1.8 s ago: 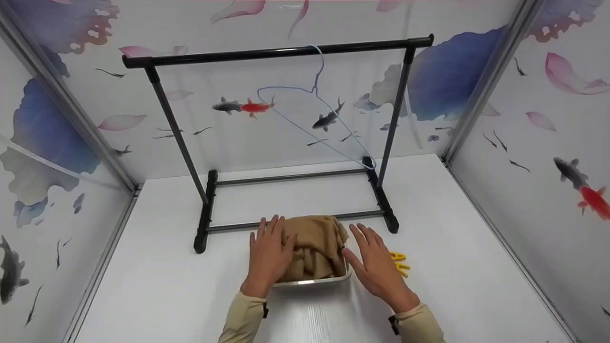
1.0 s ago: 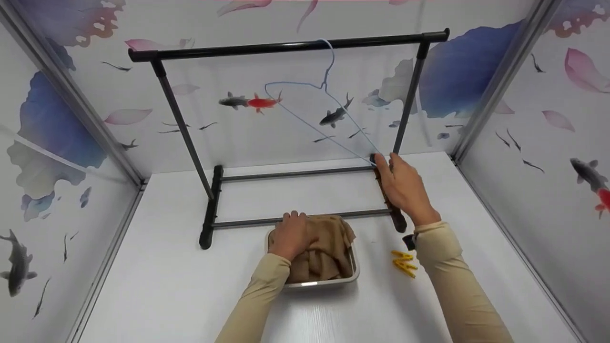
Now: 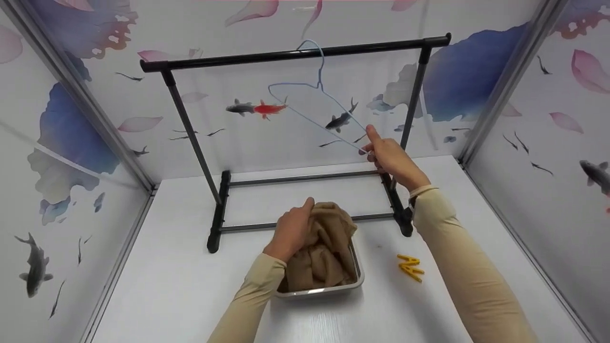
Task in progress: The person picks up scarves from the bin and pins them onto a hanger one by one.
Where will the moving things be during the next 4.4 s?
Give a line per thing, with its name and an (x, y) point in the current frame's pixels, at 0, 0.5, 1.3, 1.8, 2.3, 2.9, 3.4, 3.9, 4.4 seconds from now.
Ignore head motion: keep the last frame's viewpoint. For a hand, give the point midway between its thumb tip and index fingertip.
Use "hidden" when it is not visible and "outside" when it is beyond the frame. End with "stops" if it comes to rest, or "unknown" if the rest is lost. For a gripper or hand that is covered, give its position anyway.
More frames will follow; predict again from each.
blue wire hanger: (319, 105) (301, 161) (290, 217) (307, 195) (310, 194) (305, 200) (300, 200) (312, 192) (312, 195)
brown fringed scarf: (321, 246) (316, 231) (310, 260) (309, 243) (307, 242) (302, 256) (296, 256) (320, 253) (312, 255)
left hand: (319, 212) (314, 186) (322, 195) (287, 224) (288, 216) (320, 229) (342, 223) (309, 225) (300, 218)
right hand: (367, 144) (365, 190) (362, 235) (378, 225) (382, 227) (384, 230) (377, 231) (393, 222) (404, 225)

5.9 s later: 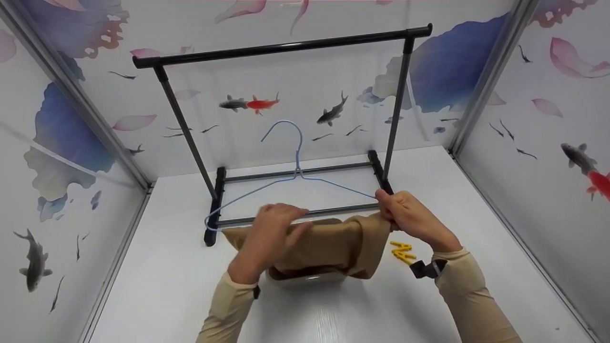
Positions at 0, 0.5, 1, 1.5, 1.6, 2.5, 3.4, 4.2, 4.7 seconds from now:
blue wire hanger: (297, 188) (296, 182) (301, 187) (285, 192) (283, 196) (280, 197) (297, 184) (307, 179) (300, 183)
brown fringed scarf: (313, 246) (317, 245) (303, 245) (284, 246) (284, 248) (290, 249) (306, 238) (315, 239) (313, 244)
left hand: (312, 219) (329, 233) (310, 228) (362, 217) (362, 211) (358, 226) (301, 206) (269, 206) (322, 223)
right hand: (389, 209) (374, 197) (379, 201) (367, 204) (365, 204) (362, 205) (379, 202) (389, 199) (382, 198)

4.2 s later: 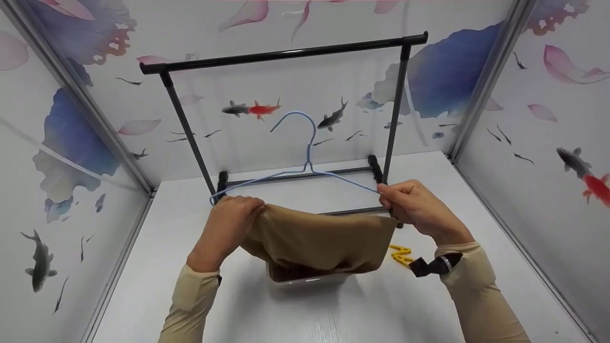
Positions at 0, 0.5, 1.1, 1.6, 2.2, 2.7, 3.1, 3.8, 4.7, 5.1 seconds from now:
blue wire hanger: (307, 181) (299, 185) (316, 181) (302, 170) (295, 163) (309, 169) (317, 172) (318, 166) (302, 171) (305, 172)
brown fringed scarf: (315, 240) (313, 245) (319, 242) (308, 231) (305, 228) (310, 234) (317, 233) (318, 229) (302, 232) (303, 231)
yellow clothespin: (402, 259) (402, 259) (402, 259) (402, 259) (404, 258) (315, 216) (249, 213) hidden (225, 221) (228, 218)
left hand: (270, 208) (322, 225) (264, 193) (242, 192) (236, 191) (245, 194) (250, 199) (253, 196) (240, 201) (243, 200)
right hand: (387, 201) (380, 200) (392, 200) (406, 207) (412, 262) (337, 218) (271, 211) (243, 220) (396, 249) (400, 253)

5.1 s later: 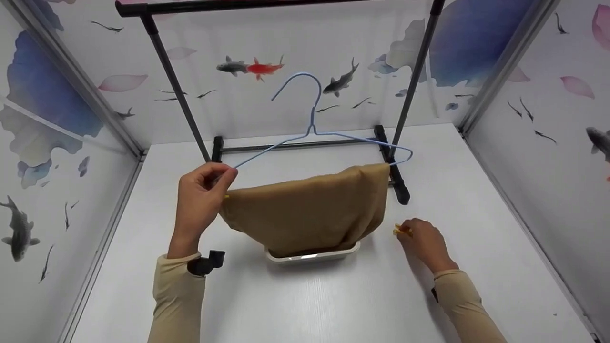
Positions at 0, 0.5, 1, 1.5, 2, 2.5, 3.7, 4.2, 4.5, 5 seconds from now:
blue wire hanger: (313, 145) (319, 149) (322, 151) (322, 149) (320, 149) (326, 153) (319, 134) (330, 76) (329, 46) outside
brown fringed scarf: (308, 210) (309, 212) (308, 215) (308, 216) (310, 215) (311, 219) (313, 210) (318, 181) (320, 165) (309, 128)
yellow clothespin: (226, 195) (232, 194) (230, 194) (230, 191) (230, 193) (234, 195) (232, 174) (235, 106) (234, 84) (221, 26)
yellow clothespin: (400, 232) (405, 171) (386, 177) (394, 177) (404, 170) (389, 182) (392, 165) (403, 119) (406, 90) (399, 42)
left hand: (242, 173) (247, 172) (248, 172) (246, 171) (245, 171) (249, 171) (244, 152) (193, 108) (189, 102) (193, 101)
right hand: (404, 231) (411, 177) (395, 175) (402, 175) (414, 170) (396, 181) (397, 144) (411, 98) (412, 63) (408, 13)

